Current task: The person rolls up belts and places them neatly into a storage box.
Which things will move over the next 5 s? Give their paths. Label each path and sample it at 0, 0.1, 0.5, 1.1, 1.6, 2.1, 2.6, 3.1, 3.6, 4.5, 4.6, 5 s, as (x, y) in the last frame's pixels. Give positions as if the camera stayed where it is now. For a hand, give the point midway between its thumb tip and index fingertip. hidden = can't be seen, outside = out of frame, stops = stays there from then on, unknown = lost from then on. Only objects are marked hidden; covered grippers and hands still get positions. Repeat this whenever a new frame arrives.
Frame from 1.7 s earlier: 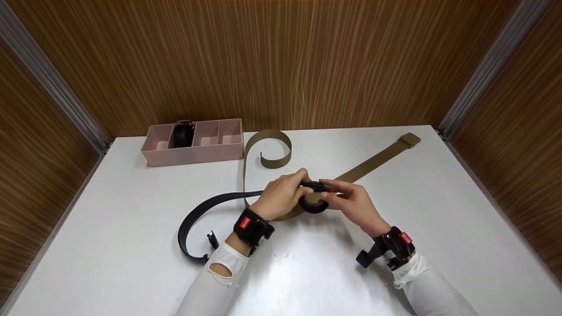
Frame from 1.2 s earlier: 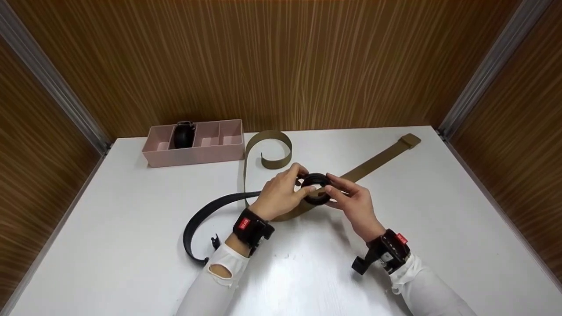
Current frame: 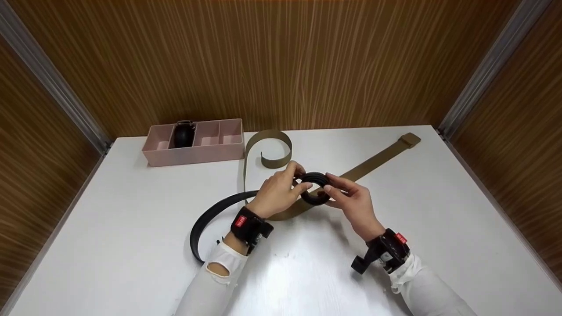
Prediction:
black leather belt: (314, 187) (314, 187) (313, 195) (315, 190) (313, 189) (312, 195) (315, 187) (313, 199) (315, 187) (313, 195) (314, 193) (314, 187)
left hand: (312, 177) (312, 176) (315, 184) (315, 179) (313, 178) (317, 184) (314, 175) (318, 187) (316, 177) (317, 183) (316, 180) (312, 176)

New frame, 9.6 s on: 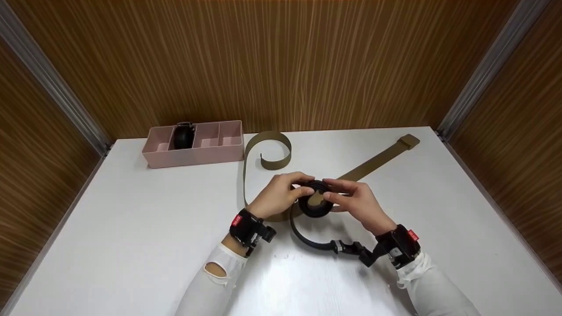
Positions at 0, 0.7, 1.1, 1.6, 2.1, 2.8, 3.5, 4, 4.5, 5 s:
black leather belt: (315, 197) (315, 189) (314, 195) (316, 186) (315, 196) (315, 188) stops

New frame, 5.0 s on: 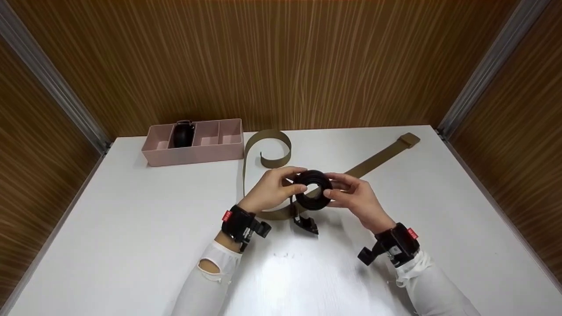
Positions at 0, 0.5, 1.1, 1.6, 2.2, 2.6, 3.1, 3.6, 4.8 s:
black leather belt: (313, 190) (313, 193) (312, 188) (310, 193) (312, 183) (308, 184) (313, 197) (317, 202) (287, 162)
left hand: (312, 178) (314, 180) (312, 176) (313, 180) (310, 175) (306, 174) (319, 181) (327, 182) (291, 152)
right hand: (330, 182) (329, 183) (330, 182) (326, 185) (331, 179) (326, 186) (322, 188) (323, 192) (320, 165)

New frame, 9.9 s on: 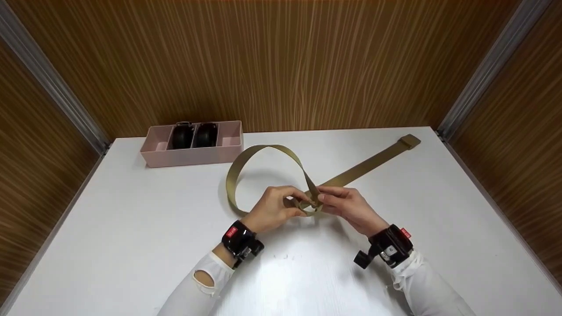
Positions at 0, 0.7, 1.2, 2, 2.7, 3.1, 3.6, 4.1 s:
tan canvas belt: (307, 202) (307, 202) (306, 203) (312, 198) (310, 211) (311, 212) stops
left hand: (313, 206) (311, 203) (310, 201) (314, 191) (315, 184) (317, 186) (315, 191) (315, 185)
right hand: (321, 191) (318, 195) (314, 201) (325, 191) (329, 183) (329, 182) (323, 191) (326, 187)

